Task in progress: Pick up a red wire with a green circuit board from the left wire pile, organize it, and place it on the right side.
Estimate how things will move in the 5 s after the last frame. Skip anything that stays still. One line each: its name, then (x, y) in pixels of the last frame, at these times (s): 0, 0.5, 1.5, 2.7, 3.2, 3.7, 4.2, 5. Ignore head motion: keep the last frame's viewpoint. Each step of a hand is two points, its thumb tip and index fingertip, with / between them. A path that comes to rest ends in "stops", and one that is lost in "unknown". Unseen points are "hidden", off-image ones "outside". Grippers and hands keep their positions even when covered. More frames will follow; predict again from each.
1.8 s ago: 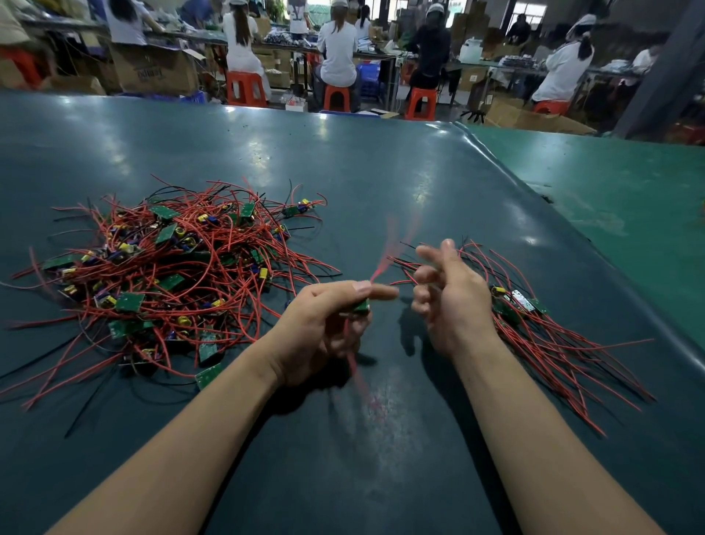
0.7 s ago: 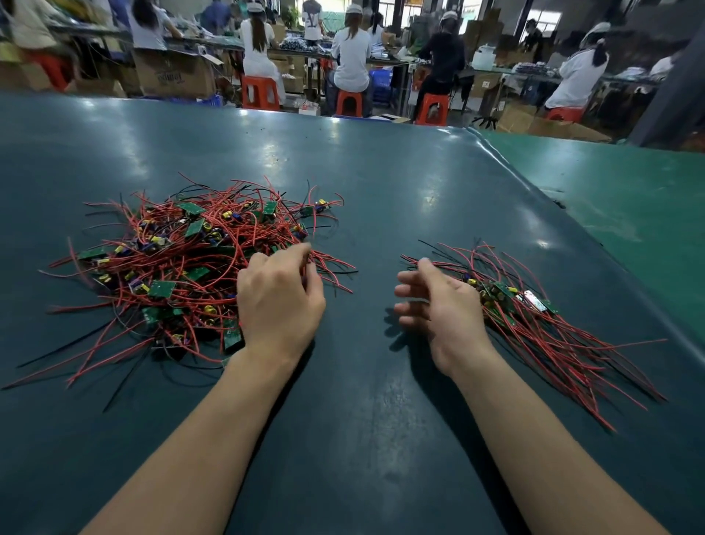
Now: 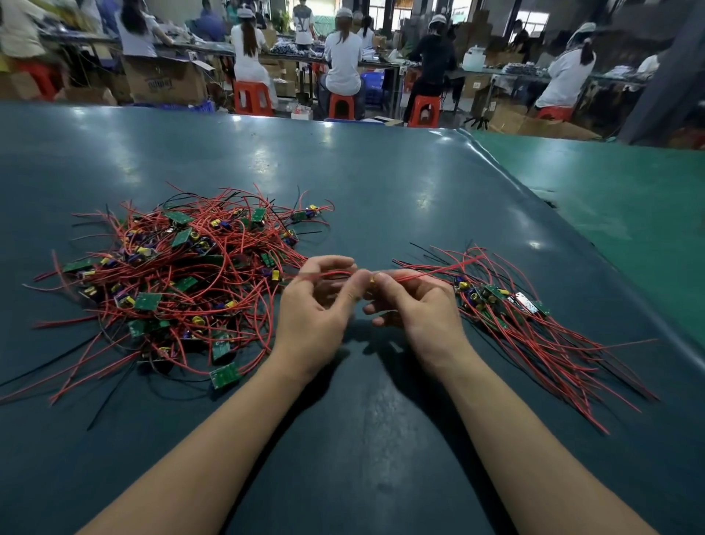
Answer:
green circuit board with red wires: (369, 281) (371, 283) (371, 297) (358, 268) (371, 275) (369, 279) (366, 278) (398, 251)
left hand: (367, 274)/(357, 268) (370, 287)/(368, 275) (370, 289)/(376, 294) (352, 271)/(347, 273) (377, 290)/(357, 291) (381, 293)/(357, 298) (366, 291)/(345, 296) (330, 239)/(327, 297)
right hand: (376, 277)/(370, 280) (383, 267)/(385, 280) (378, 275)/(364, 279) (361, 285)/(359, 265) (376, 266)/(372, 278) (377, 270)/(373, 294) (451, 247)/(437, 249) (410, 257)/(404, 257)

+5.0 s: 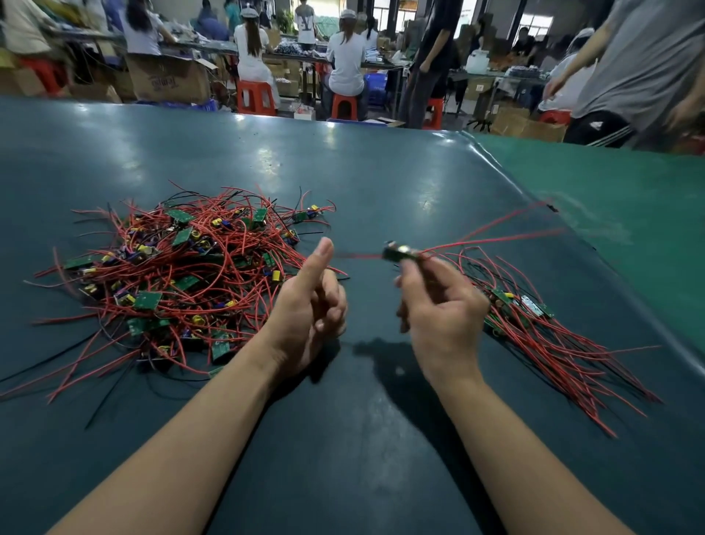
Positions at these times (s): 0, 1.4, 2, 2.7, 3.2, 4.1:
green circuit board with red wires: hidden (390, 293) (374, 279) (394, 270) (341, 277) (365, 313)
left hand: (331, 241)/(327, 300) (377, 297)/(387, 274) (365, 284)/(365, 267) (359, 278)/(360, 269) (338, 254)/(354, 264) (376, 295)/(388, 316)
right hand: (411, 261)/(405, 261) (390, 265)/(363, 287) (387, 280)/(383, 271) (406, 264)/(407, 260) (376, 305)/(365, 281) (379, 282)/(365, 291)

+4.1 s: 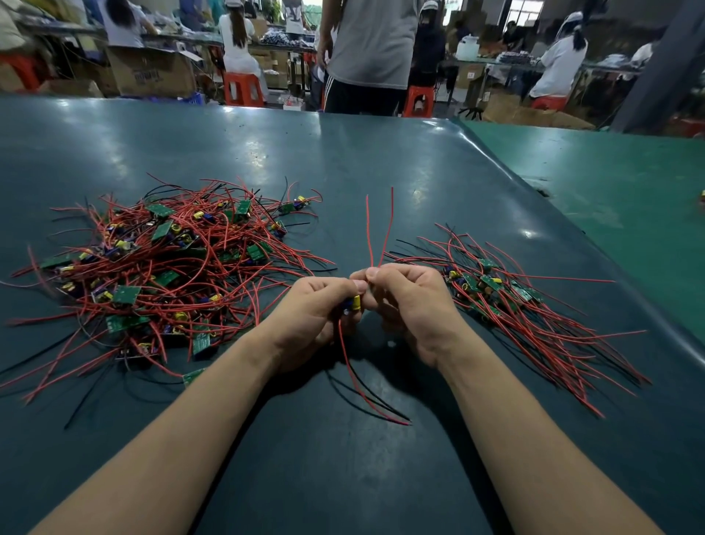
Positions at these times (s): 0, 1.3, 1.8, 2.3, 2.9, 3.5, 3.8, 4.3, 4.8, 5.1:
green circuit board with red wires: (351, 302) (345, 323) (343, 274) (360, 265) (358, 286) (327, 246) (317, 233) (350, 267) (513, 275) (513, 275)
left hand: (362, 284)/(374, 304) (359, 314)/(361, 340) (340, 255)/(362, 257) (352, 265)/(338, 268) (370, 290)/(356, 288) (325, 249)/(336, 241) (315, 241)/(325, 240) (344, 269)/(355, 253) (274, 279)/(263, 257) (265, 266)/(269, 259)
right hand: (365, 270)/(351, 280) (406, 249)/(398, 258) (355, 272)/(353, 261) (367, 260)/(357, 255) (431, 240)/(421, 253) (399, 265)/(392, 255) (379, 265)/(373, 253) (358, 268)/(354, 281) (445, 245)/(421, 267) (404, 245)/(387, 274)

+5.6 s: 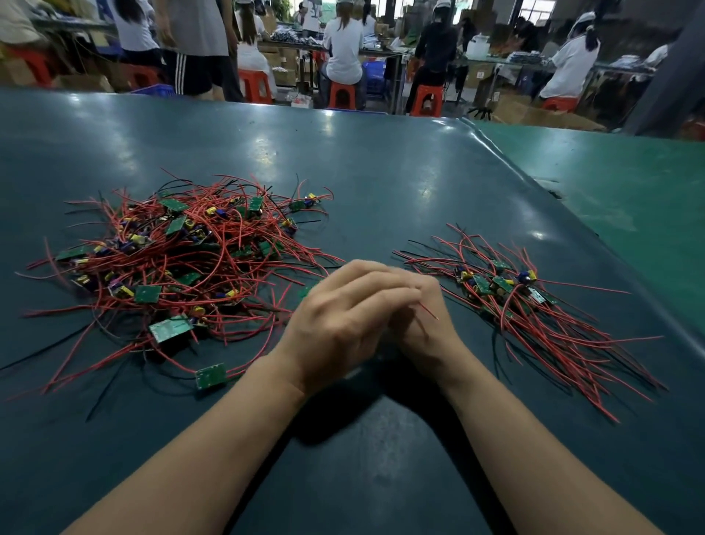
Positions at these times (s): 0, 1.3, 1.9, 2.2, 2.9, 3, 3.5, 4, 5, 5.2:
green circuit board with red wires: hidden (375, 301) (376, 310) (365, 309) (364, 320) (363, 319) (364, 325) (360, 307) (377, 310) (367, 294)
left hand: (389, 294)/(412, 281) (381, 280)/(391, 277) (387, 296)/(393, 291) (377, 287)/(381, 286) (381, 300)/(383, 306) (381, 300)/(381, 308) (387, 309)/(380, 314) (376, 287)/(376, 285) (378, 286)/(389, 286) (360, 267)/(376, 267)
right hand: (367, 294)/(356, 295) (377, 263)/(364, 263) (402, 253)/(410, 258) (375, 281)/(363, 275) (408, 252)/(407, 248) (409, 252)/(410, 244) (424, 247)/(427, 233) (459, 235)/(438, 251) (422, 255)/(411, 256) (362, 286)/(358, 273)

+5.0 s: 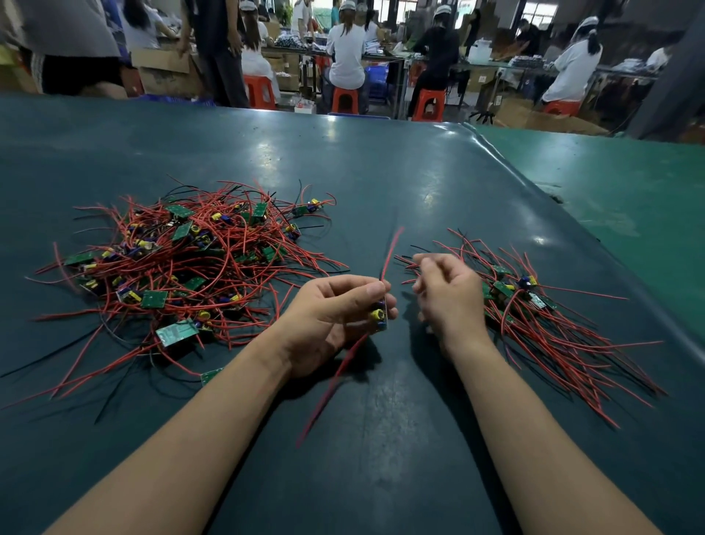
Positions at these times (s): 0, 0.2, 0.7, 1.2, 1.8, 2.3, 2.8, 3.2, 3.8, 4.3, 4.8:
green circuit board with red wires: (378, 315) (368, 299) (379, 271) (378, 269) (378, 272) (351, 252) (330, 233) (370, 276) hidden hidden hidden
left hand: (379, 291)/(390, 292) (361, 273)/(376, 273) (365, 279)/(350, 268) (378, 286)/(367, 274) (382, 287)/(366, 255) (353, 262)/(329, 251) (324, 242)/(315, 240) (362, 262)/(355, 265) (342, 253)/(344, 270) (301, 282)/(285, 266) (274, 280)/(233, 251)
right hand: (423, 261)/(412, 262) (364, 291)/(360, 278) (388, 260)/(374, 265) (391, 260)/(381, 273) (395, 258)/(390, 264) (493, 249)/(473, 249) (421, 250)/(437, 244) (361, 289)/(370, 246) (464, 243)/(439, 269) (444, 255)/(419, 270) (446, 259)/(427, 272)

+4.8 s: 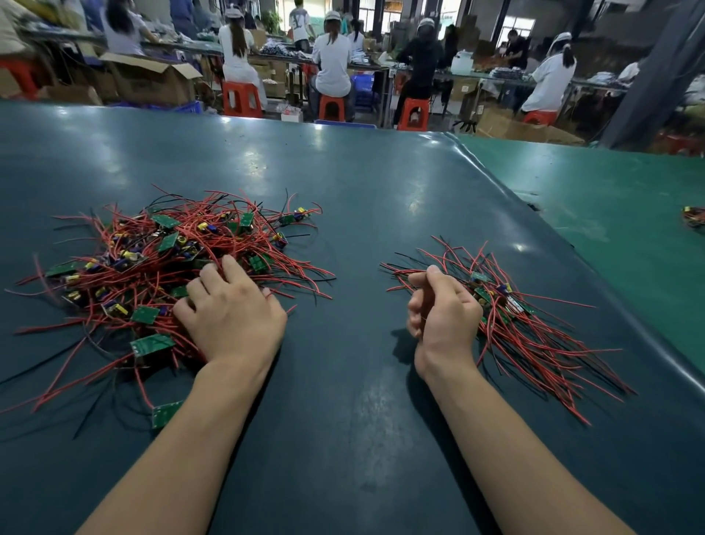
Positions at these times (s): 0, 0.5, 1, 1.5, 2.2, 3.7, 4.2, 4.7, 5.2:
green circuit board with red wires: hidden hidden hidden (351, 289) (384, 256) (362, 275) (350, 275) (332, 263) (350, 278)
left hand: (261, 290)/(219, 262) (298, 255)/(287, 248) (385, 307)/(353, 243) (345, 291)/(350, 273) (262, 275)/(281, 258) (355, 279)/(355, 275) (348, 280)/(345, 277) (328, 266)/(324, 265) (344, 280)/(338, 279)
right hand: (428, 267)/(410, 280) (394, 274)/(384, 284) (373, 273)/(362, 278) (387, 266)/(368, 273) (422, 256)/(400, 258) (373, 272)/(373, 274) (414, 257)/(418, 261) (415, 257)/(408, 257) (417, 256)/(413, 260)

